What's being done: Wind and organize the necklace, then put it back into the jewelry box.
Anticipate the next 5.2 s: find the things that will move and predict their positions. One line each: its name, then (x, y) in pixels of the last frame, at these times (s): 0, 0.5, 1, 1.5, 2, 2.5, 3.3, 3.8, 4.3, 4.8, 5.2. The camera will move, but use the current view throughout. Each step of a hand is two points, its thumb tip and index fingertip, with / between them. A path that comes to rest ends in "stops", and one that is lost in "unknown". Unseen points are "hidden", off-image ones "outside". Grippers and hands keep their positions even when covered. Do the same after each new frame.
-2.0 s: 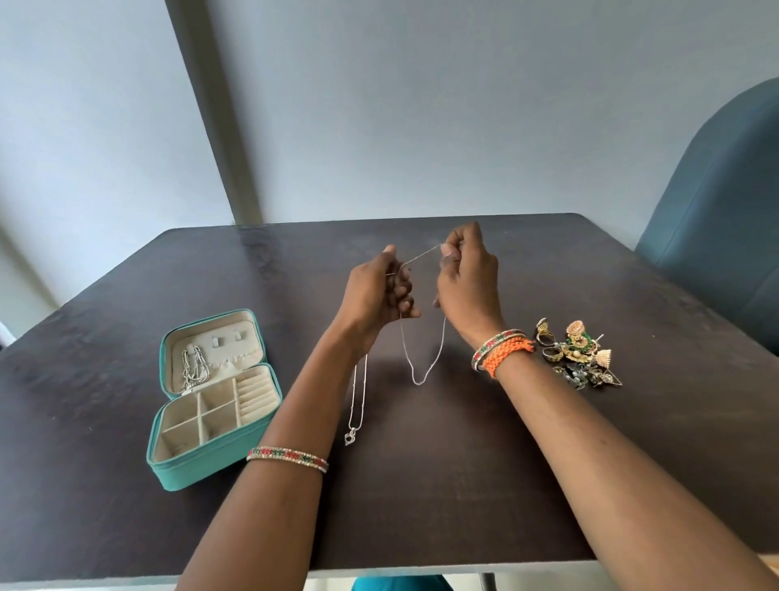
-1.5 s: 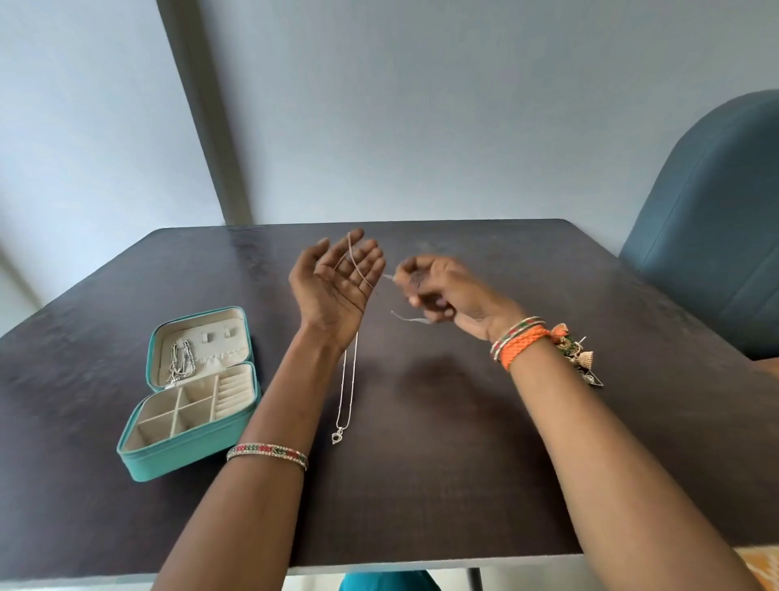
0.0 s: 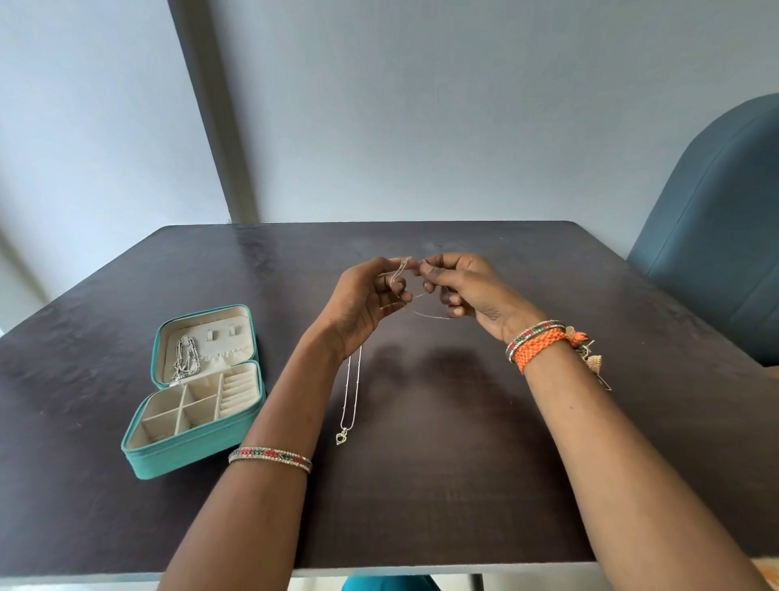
thin silver chain necklace: (404, 280) (391, 259) (378, 272) (401, 284) (407, 280) (406, 276) (311, 250) (213, 306) (206, 335) (199, 341) (194, 328)
turquoise jewelry box: (197, 394) (197, 394) (197, 394) (197, 394) (197, 394) (197, 394) (197, 394) (197, 394) (226, 384) (209, 392) (195, 396)
left hand: (395, 265)/(417, 268) (341, 229)/(399, 233) (346, 238)/(385, 250) (389, 258)/(412, 293) (383, 241)/(420, 273) (407, 271)/(414, 270) (304, 261)/(307, 265) (99, 266)/(122, 282) (148, 298)/(172, 325) (128, 284)/(140, 326) (126, 284)/(128, 326)
right hand: (420, 269)/(414, 273) (401, 296)/(405, 298) (391, 303)/(386, 306) (408, 271)/(406, 271) (423, 260)/(409, 274) (413, 269)/(408, 278) (304, 220)/(306, 234) (211, 278)/(211, 281) (191, 315)/(199, 315) (195, 312)/(196, 315) (202, 297)/(193, 297)

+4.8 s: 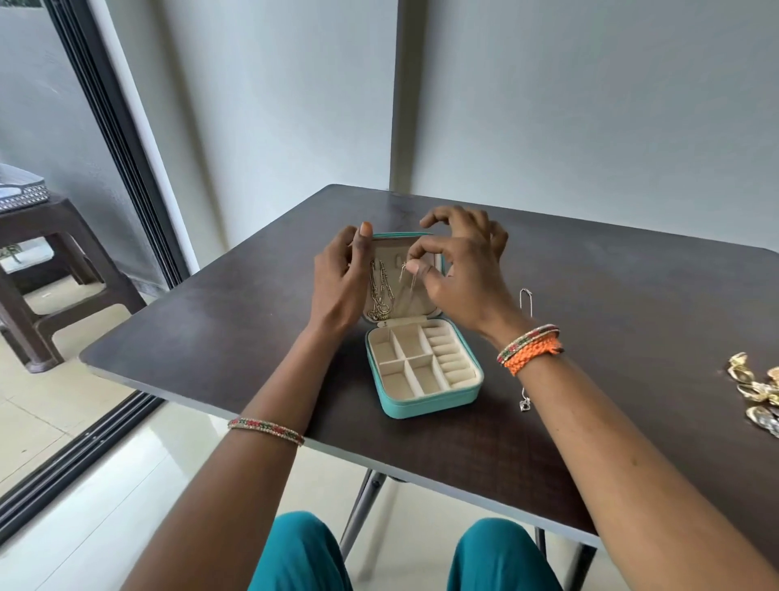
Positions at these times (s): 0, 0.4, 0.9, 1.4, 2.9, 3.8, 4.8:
left hand: (365, 225)/(362, 262) (372, 225)/(367, 260) (379, 234)/(378, 254) (379, 233)/(378, 256) (376, 240)/(373, 271) (379, 235)/(379, 266) (370, 238)/(378, 244)
right hand: (410, 261)/(410, 264) (422, 248)/(415, 247) (432, 244)/(419, 246) (414, 244)/(422, 245) (457, 295)/(420, 285) (450, 306)/(417, 297) (444, 298)/(423, 288)

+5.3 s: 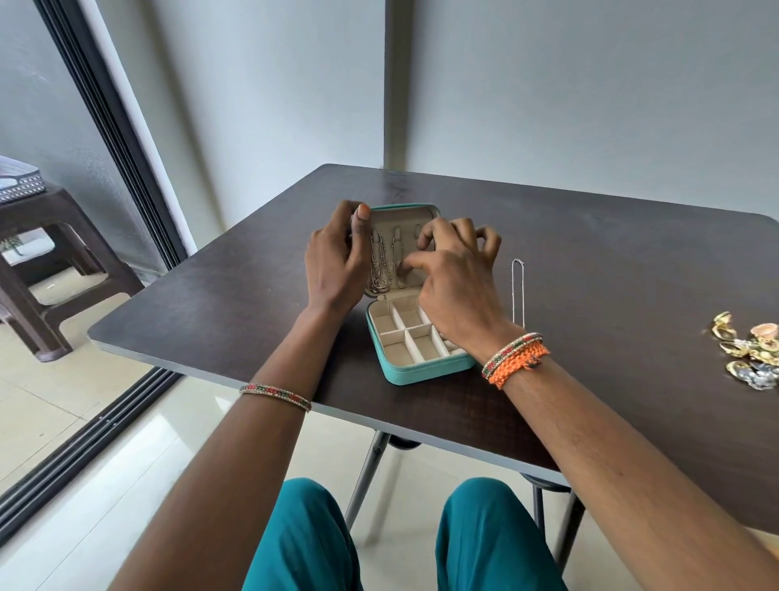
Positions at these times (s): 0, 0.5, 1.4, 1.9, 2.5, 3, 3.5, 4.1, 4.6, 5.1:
silver pendant necklace: (519, 305) (519, 305) (519, 305) (534, 325) (611, 238) (594, 218) (612, 249) (621, 241) (592, 216) (577, 216)
turquoise jewelry box: (411, 302) (413, 305) (445, 284) stops
left hand: (356, 207)/(364, 229) (363, 215)/(360, 252) (536, 173)/(556, 175) (528, 230)/(531, 219) (542, 217)/(571, 243) (521, 213)/(542, 195) (562, 220)/(585, 228) (563, 217)/(592, 236) (503, 210)/(522, 211) (519, 215)/(509, 207)
right hand: (433, 274)/(405, 271) (429, 280)/(400, 281) (529, 256)/(522, 256) (545, 244)/(543, 251) (616, 204)/(610, 203) (590, 232)/(587, 235) (565, 228)/(561, 228) (584, 209)/(573, 242) (597, 230)/(595, 236) (578, 217)/(577, 223)

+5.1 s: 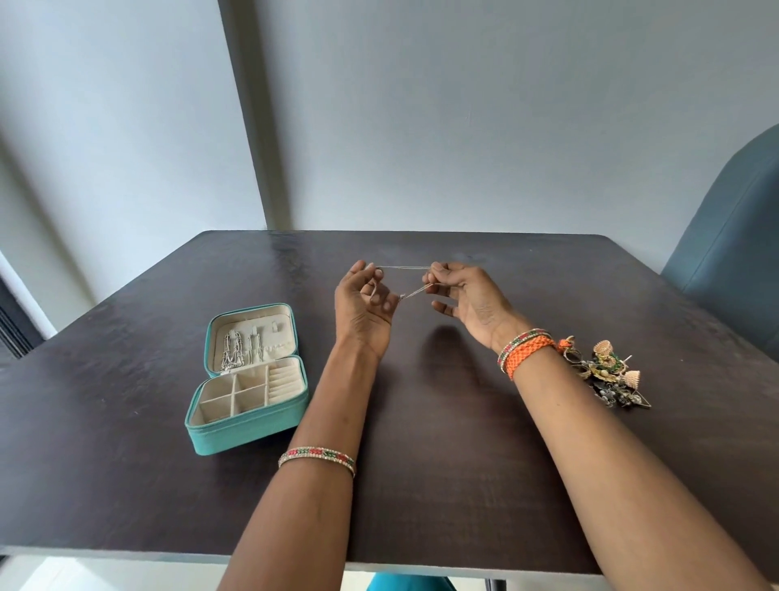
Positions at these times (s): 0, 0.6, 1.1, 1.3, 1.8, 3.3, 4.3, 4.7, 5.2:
silver pendant necklace: (402, 280) (417, 281) (390, 294) (400, 298) (414, 311) (394, 285) (268, 316) (278, 338) (289, 329)
turquoise jewelry box: (248, 380) (248, 380) (248, 380) (248, 380) (248, 380) (248, 380) (266, 372) (257, 384) (247, 387)
left hand: (377, 273)/(365, 267) (358, 259)/(383, 255) (346, 257)/(376, 259) (367, 248)/(394, 258) (384, 255)/(406, 269) (363, 300)/(363, 286) (218, 309)/(217, 327) (227, 296)/(235, 319) (218, 286)/(231, 306)
right hand: (431, 268)/(428, 275) (468, 268)/(464, 264) (399, 322)/(411, 329) (410, 305)/(415, 315) (415, 281)/(412, 282) (382, 255)/(384, 266) (254, 292)/(272, 297) (261, 322)/(271, 318) (281, 304)/(285, 300)

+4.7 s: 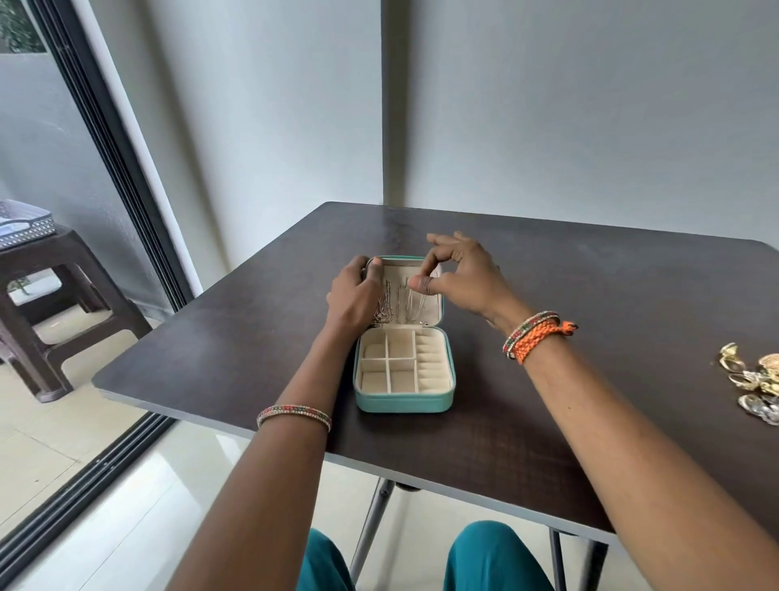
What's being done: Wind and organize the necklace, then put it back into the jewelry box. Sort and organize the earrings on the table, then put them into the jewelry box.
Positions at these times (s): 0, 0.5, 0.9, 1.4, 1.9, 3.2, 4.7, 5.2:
silver pendant necklace: (421, 300) (428, 292) (430, 292) (431, 294) (441, 290) (430, 295) (451, 307) (451, 307)
turquoise jewelry box: (404, 338) (409, 338) (412, 339) (415, 339) (422, 337) (416, 332) (422, 337) (424, 336)
left hand: (375, 258)/(378, 280) (379, 246)/(383, 266) (381, 245)/(386, 263) (382, 245)/(387, 261) (388, 243)/(392, 246) (375, 251)/(378, 277) (392, 371)/(408, 333) (408, 351)/(407, 322)
right hand: (409, 283)/(422, 281) (427, 269)/(432, 266) (426, 268)/(433, 263) (422, 264)/(446, 217) (433, 264)/(442, 259) (424, 300)/(424, 290) (450, 288)/(462, 293) (455, 287)/(466, 296)

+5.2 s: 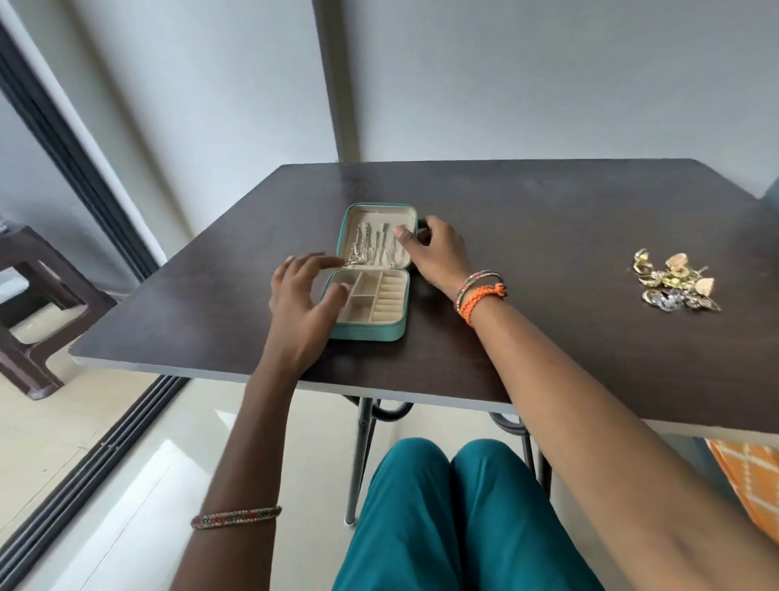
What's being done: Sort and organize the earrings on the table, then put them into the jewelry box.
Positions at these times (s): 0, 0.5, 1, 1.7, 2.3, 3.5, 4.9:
small gold ring: (641, 256) (641, 256) (641, 256) (641, 256) (635, 255) (626, 229) (445, 286)
pile of gold and silver earrings: (678, 284) (678, 284) (661, 284) (690, 289) stops
left hand: (349, 284)/(351, 261) (555, 238)/(564, 222) (654, 280)/(638, 256) (596, 266)/(628, 271) (593, 265)/(624, 269) (575, 254)/(594, 237) (426, 284)/(427, 277)
right hand: (397, 227)/(411, 236) (624, 229)/(609, 235) (676, 288)/(670, 274) (733, 259)/(700, 255) (655, 244)/(646, 246) (646, 226)/(625, 221) (451, 295)/(455, 253)

